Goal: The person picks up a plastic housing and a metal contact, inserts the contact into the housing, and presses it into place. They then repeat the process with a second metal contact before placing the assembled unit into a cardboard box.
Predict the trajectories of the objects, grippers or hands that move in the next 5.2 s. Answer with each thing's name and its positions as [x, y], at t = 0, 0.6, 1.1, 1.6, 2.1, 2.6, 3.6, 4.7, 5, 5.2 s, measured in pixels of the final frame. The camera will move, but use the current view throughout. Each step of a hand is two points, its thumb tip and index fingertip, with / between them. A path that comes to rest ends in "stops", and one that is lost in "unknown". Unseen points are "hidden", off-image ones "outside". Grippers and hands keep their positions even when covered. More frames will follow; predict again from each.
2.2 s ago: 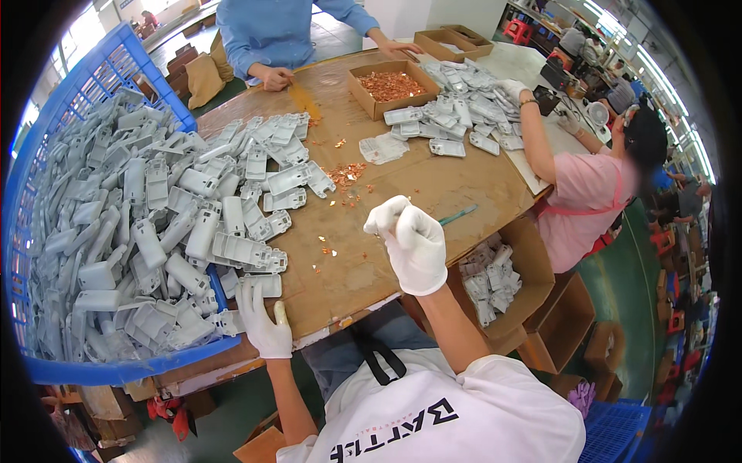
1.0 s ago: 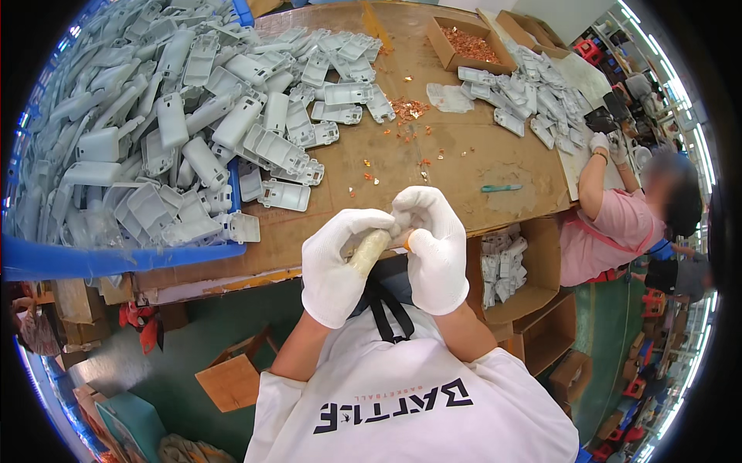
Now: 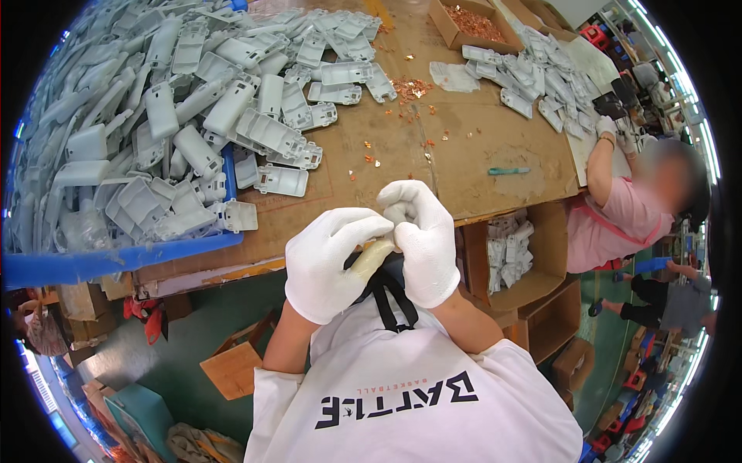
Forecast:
left hand: [385, 247]/[384, 225] [376, 238]/[379, 224] [370, 241]/[371, 227] [367, 243]/[369, 229] [372, 245]/[375, 237] [372, 252]/[376, 237] [373, 263]/[377, 244] [376, 251]/[381, 243] stops
right hand: [400, 229]/[385, 205] [397, 234]/[382, 204] [392, 240]/[374, 213] [394, 245]/[378, 225] [393, 245]/[384, 235] [398, 241]/[390, 231] [403, 246]/[392, 238] [405, 245]/[395, 239] stops

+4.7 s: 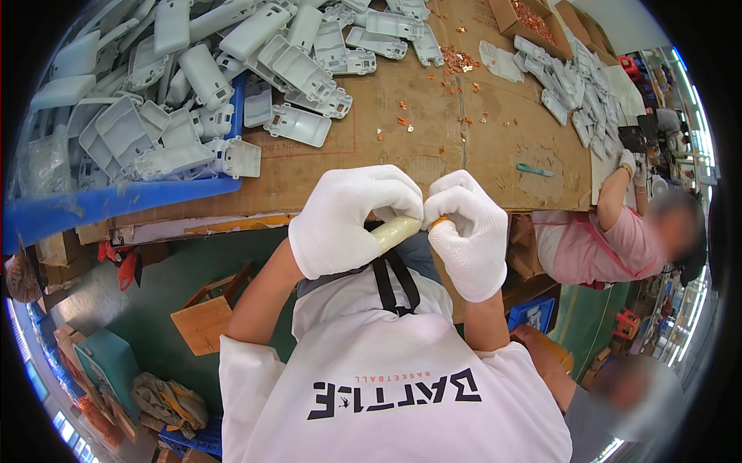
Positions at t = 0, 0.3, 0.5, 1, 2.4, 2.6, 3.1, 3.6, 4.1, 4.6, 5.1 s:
left hand: [402, 226]/[412, 219] [406, 223]/[412, 217] [403, 227]/[409, 219] [409, 226]/[415, 214] [397, 236]/[402, 211] [399, 244]/[405, 218] [398, 243]/[404, 229] [393, 236]/[396, 223] [369, 226]/[372, 217] [288, 275]/[275, 265] [285, 307]/[280, 306]
right hand: [434, 226]/[428, 217] [434, 227]/[426, 221] [435, 227]/[428, 220] [439, 224]/[432, 216] [435, 230]/[420, 222] [436, 232]/[422, 225] [434, 236]/[417, 228] [429, 233]/[416, 231] [424, 227]/[413, 222] [401, 228]/[388, 227] [344, 220]/[340, 224]

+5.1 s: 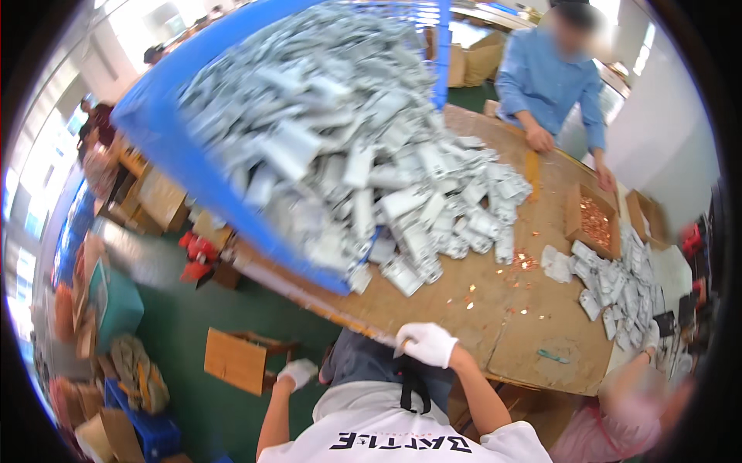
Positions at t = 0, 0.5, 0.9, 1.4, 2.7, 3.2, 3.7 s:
left hand: [314, 384]/[310, 382] [301, 395]/[300, 399] [274, 435]/[276, 440] outside [115, 313]/[122, 310] [84, 260]/[89, 258] [71, 230]/[77, 227]
right hand: [405, 345]/[401, 347] [403, 338]/[398, 343] [407, 350]/[410, 352] [418, 349]/[424, 344] [90, 310]/[95, 314] [75, 253]/[80, 258] [76, 228]/[79, 231]

